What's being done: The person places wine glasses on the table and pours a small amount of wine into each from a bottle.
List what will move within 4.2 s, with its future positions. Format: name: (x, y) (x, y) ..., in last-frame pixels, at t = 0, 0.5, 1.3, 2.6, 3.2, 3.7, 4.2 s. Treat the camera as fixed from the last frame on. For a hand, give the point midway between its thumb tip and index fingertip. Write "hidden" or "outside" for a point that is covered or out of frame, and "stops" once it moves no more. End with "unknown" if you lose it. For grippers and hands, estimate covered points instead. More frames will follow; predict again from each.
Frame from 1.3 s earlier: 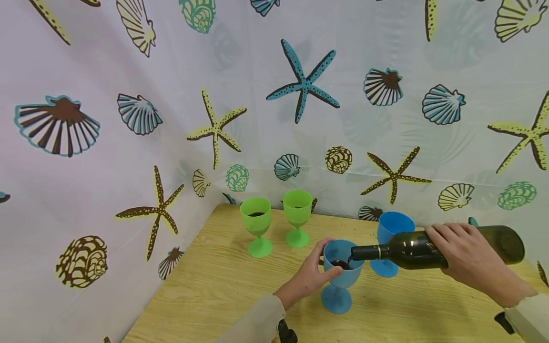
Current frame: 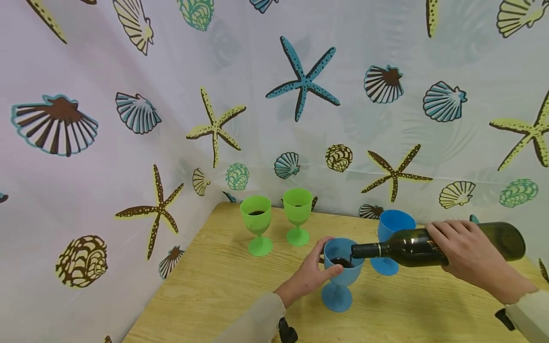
dark green wine bottle: (438, 246) (435, 256) (434, 272) (437, 278) (435, 268) stops
light blue plastic goblet: (341, 272) (341, 273) (341, 272) (341, 273) (342, 272) (344, 267) (341, 247)
left hand: (318, 241) (318, 241) (318, 241) (319, 240) (320, 244) (321, 241) (320, 224)
right hand: (402, 239) (401, 249) (398, 263) (403, 268) (400, 259) (403, 257) (403, 255)

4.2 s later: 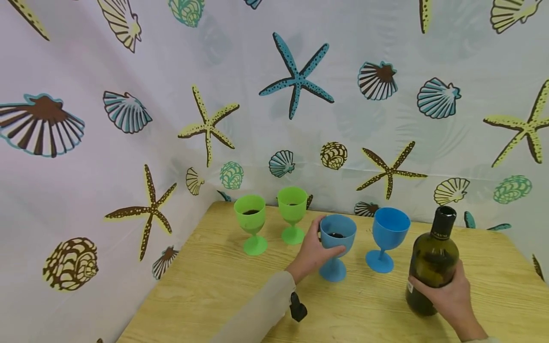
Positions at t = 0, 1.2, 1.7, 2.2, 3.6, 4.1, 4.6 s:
light blue plastic goblet: (336, 246) (339, 220) stops
left hand: (315, 222) (316, 201) (315, 201) (317, 220) (359, 219) (361, 220) (355, 226)

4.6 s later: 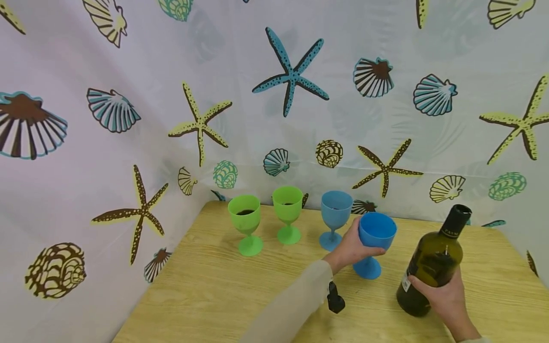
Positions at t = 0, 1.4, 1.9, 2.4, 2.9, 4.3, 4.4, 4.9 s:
dark green wine bottle: (434, 262) (434, 262) (434, 262) (430, 262) (423, 261) (430, 257) (431, 257) (435, 250)
bright blue plastic goblet: (375, 244) (358, 260) (352, 261) (346, 261) (341, 260) (337, 263) stops
left hand: (351, 225) (336, 240) (329, 240) (324, 240) (319, 240) unknown

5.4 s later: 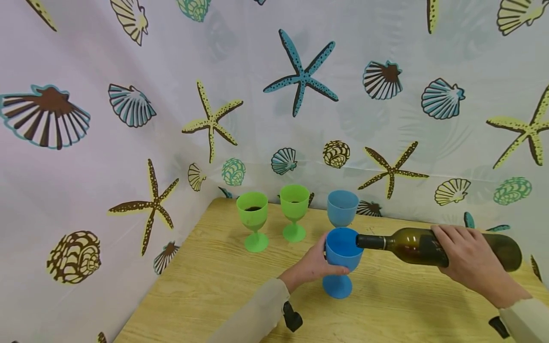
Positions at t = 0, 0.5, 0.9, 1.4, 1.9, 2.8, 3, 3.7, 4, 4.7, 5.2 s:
dark green wine bottle: (438, 248) (438, 245) (439, 243) (439, 241) (439, 239) (438, 237) stops
right hand: (404, 241) (404, 239) (405, 238) (404, 236) (403, 233) (402, 232) stops

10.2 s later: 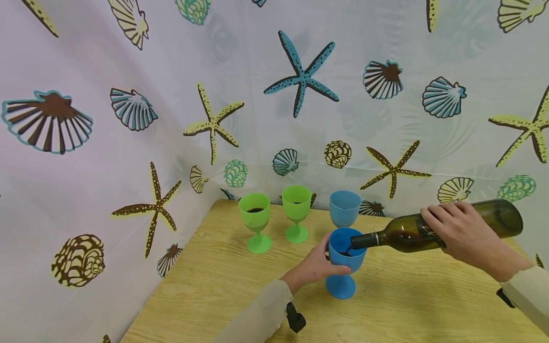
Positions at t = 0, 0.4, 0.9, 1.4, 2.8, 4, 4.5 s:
right hand: (400, 222) (399, 220) (394, 214) (395, 212) (395, 209) stops

